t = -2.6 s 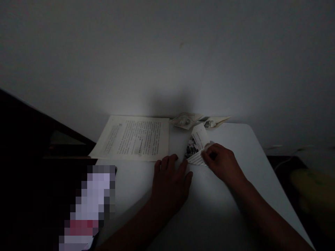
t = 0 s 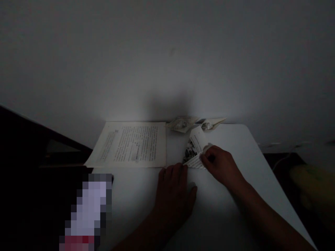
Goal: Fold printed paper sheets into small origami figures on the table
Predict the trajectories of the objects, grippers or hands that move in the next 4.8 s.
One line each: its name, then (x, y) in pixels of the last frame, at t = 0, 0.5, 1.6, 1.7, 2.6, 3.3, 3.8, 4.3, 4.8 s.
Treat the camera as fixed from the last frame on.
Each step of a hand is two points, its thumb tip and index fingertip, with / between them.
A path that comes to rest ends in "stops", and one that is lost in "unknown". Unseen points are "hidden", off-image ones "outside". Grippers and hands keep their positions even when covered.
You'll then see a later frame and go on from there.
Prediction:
partly folded printed paper sheet: (198, 152) (198, 153) (199, 153) (199, 154) (200, 154) (204, 162) (205, 167) stops
left hand: (193, 186)/(189, 168) (195, 187)/(191, 170) (199, 187)/(192, 168) (198, 188)/(192, 168) (198, 187)/(192, 168) (192, 181)/(192, 171) (191, 180)/(191, 170) stops
right hand: (203, 156)/(206, 163) (203, 156)/(207, 163) (196, 163)/(205, 152) (195, 165)/(204, 154) (211, 170)/(222, 171) (212, 151)/(216, 141) (212, 150)/(219, 136) (213, 149)/(216, 138) (213, 149)/(216, 138)

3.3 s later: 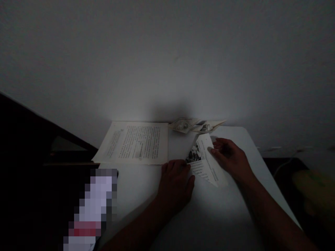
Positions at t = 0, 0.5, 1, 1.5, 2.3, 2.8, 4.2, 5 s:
partly folded printed paper sheet: (204, 160) (204, 164) (204, 164) (205, 163) (207, 163) (197, 171) (196, 174) (195, 175)
left hand: (192, 177)/(192, 168) (191, 177)/(191, 167) (189, 175)/(190, 164) (190, 176)/(190, 165) (188, 172)/(188, 157) (173, 158)/(172, 150) (191, 176)/(198, 169) (197, 185)/(199, 180)
right hand: (212, 150)/(216, 140) (212, 149)/(219, 136) (213, 147)/(216, 137) (213, 147)/(216, 137) (214, 149)/(220, 136) (198, 184)/(193, 182) (201, 167)/(199, 164) (195, 155)/(199, 159)

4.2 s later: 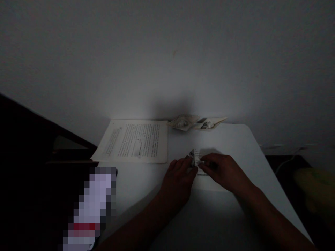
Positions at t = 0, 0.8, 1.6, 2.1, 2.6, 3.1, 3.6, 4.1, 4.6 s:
left hand: (191, 175)/(198, 168) (197, 184)/(199, 179) (192, 185)/(198, 180) (192, 185)/(199, 180) (192, 184)/(198, 180) (197, 183)/(202, 184) (203, 183)/(206, 178) (204, 184)/(206, 181) (204, 185)/(205, 181)
right hand: (201, 166)/(199, 163) (195, 154)/(199, 158) (195, 151)/(203, 152) (205, 161)/(211, 159) (221, 174)/(226, 173) (206, 163)/(207, 159) (208, 178)/(213, 183) (210, 182)/(218, 182) (198, 159)/(209, 159)

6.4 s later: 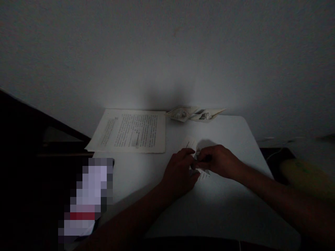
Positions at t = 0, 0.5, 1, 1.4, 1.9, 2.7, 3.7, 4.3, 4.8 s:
partly folded printed paper sheet: (191, 166) (191, 165) (190, 165) (190, 165) (190, 165) (191, 167) (196, 162) stops
left hand: (196, 173)/(194, 170) (196, 175)/(195, 158) (191, 167)/(197, 162) (192, 163)/(196, 166) (191, 162)/(196, 163) (193, 168)/(194, 169) (199, 182)/(201, 165) (197, 179)/(199, 168) (197, 179)/(199, 167)
right hand: (196, 165)/(200, 164) (190, 159)/(194, 159) (209, 174)/(210, 173) (198, 179)/(199, 179) (188, 182)/(192, 181) (185, 198)/(193, 171) (201, 161)/(198, 156) (207, 179)/(199, 160) (207, 180)/(201, 164)

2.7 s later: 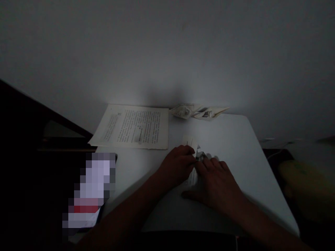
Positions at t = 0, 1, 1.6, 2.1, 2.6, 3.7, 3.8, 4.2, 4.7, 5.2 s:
partly folded printed paper sheet: (193, 163) (199, 159) (199, 157) (200, 158) (200, 156) stops
left hand: (195, 164)/(196, 165) (201, 178)/(203, 161) (199, 175)/(201, 164) (199, 175)/(201, 164) (198, 167)/(200, 166) (196, 164)/(198, 165) (196, 162)/(198, 164) (197, 162)/(200, 163) (200, 170)/(201, 160) (194, 172)/(200, 163)
right hand: (186, 194)/(195, 168) (204, 158)/(200, 152) (209, 176)/(201, 157) (209, 177)/(203, 161) (213, 168)/(206, 168) (213, 164)/(211, 165) (213, 163)/(210, 164) (212, 165)/(208, 165) (212, 167)/(210, 168) (215, 170)/(205, 163)

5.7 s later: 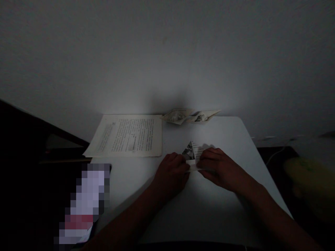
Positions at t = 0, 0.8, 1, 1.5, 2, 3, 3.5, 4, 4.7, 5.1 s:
left hand: (188, 171)/(190, 171) (191, 167)/(187, 165) (191, 166)/(185, 165) (186, 166)/(179, 166) (173, 168)/(167, 169) (193, 191)/(185, 170) (191, 192)/(184, 170) (191, 192)/(183, 171) (190, 193)/(183, 170) (192, 192)/(187, 170)
right hand: (201, 171)/(197, 169) (195, 167)/(192, 163) (194, 167)/(194, 163) (193, 165)/(193, 161) (193, 165)/(196, 163) (185, 165)/(190, 162) (186, 164)/(192, 162) (187, 165)/(194, 164) (199, 162)/(207, 165) (193, 166)/(207, 165)

